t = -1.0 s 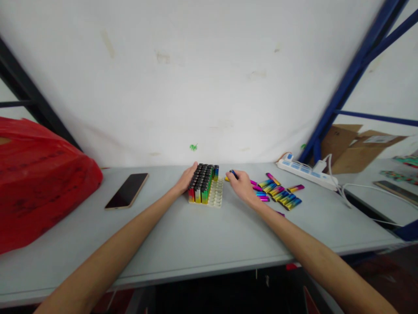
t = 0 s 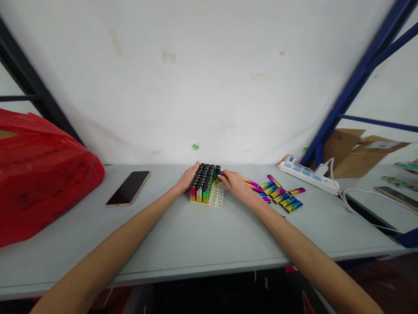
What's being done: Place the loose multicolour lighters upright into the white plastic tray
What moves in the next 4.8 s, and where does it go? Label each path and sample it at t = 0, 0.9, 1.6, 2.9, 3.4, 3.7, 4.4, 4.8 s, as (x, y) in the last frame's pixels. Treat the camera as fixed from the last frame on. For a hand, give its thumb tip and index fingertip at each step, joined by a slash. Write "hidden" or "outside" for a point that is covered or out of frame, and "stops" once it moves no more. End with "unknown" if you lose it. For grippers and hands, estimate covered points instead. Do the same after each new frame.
blue and gold lighter: (266, 186) (267, 185) (248, 163) (225, 177) (218, 178) stops
blue and gold lighter: (270, 190) (270, 190) (270, 190) (270, 190) (270, 190) (266, 183) (257, 168) (244, 170)
right hand: (219, 176)/(221, 180) (265, 178)/(271, 178) (243, 161)/(242, 164) (222, 174)/(227, 181) (214, 179)/(219, 180) (242, 168)/(246, 171) (253, 170)/(253, 173) (235, 166)/(240, 179)

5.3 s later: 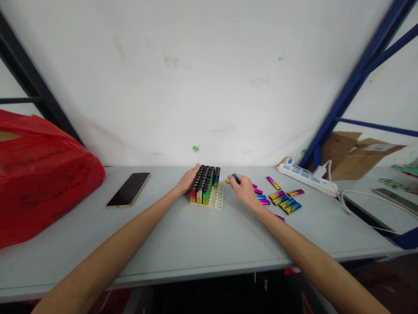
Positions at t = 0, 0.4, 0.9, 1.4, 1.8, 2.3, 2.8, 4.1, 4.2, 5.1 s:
blue and gold lighter: (236, 179) (227, 186) (218, 183) stops
blue and gold lighter: (281, 200) (281, 200) (281, 200) (281, 200) (281, 200) (278, 197) (276, 196) (238, 179) (237, 179) (234, 180)
pink and gold lighter: (277, 194) (277, 194) (277, 194) (277, 194) (277, 194) (273, 191) (267, 190) stops
right hand: (228, 176)/(234, 186) (222, 180)/(228, 187) (216, 182)/(219, 185) (255, 172)/(259, 176) (283, 196)/(284, 192) (271, 189)/(273, 186) (274, 191)/(276, 187) (229, 175)/(237, 188) (229, 176)/(236, 188) (226, 177)/(231, 186)

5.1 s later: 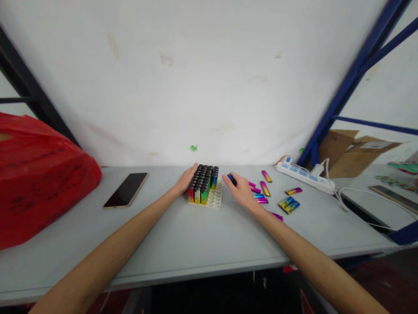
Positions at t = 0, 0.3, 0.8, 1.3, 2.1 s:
blue and gold lighter: (232, 180) (224, 187) (216, 186) stops
right hand: (224, 176)/(229, 186) (219, 181)/(226, 188) (214, 185)/(218, 188) (214, 191)/(217, 191) (213, 192)/(216, 192)

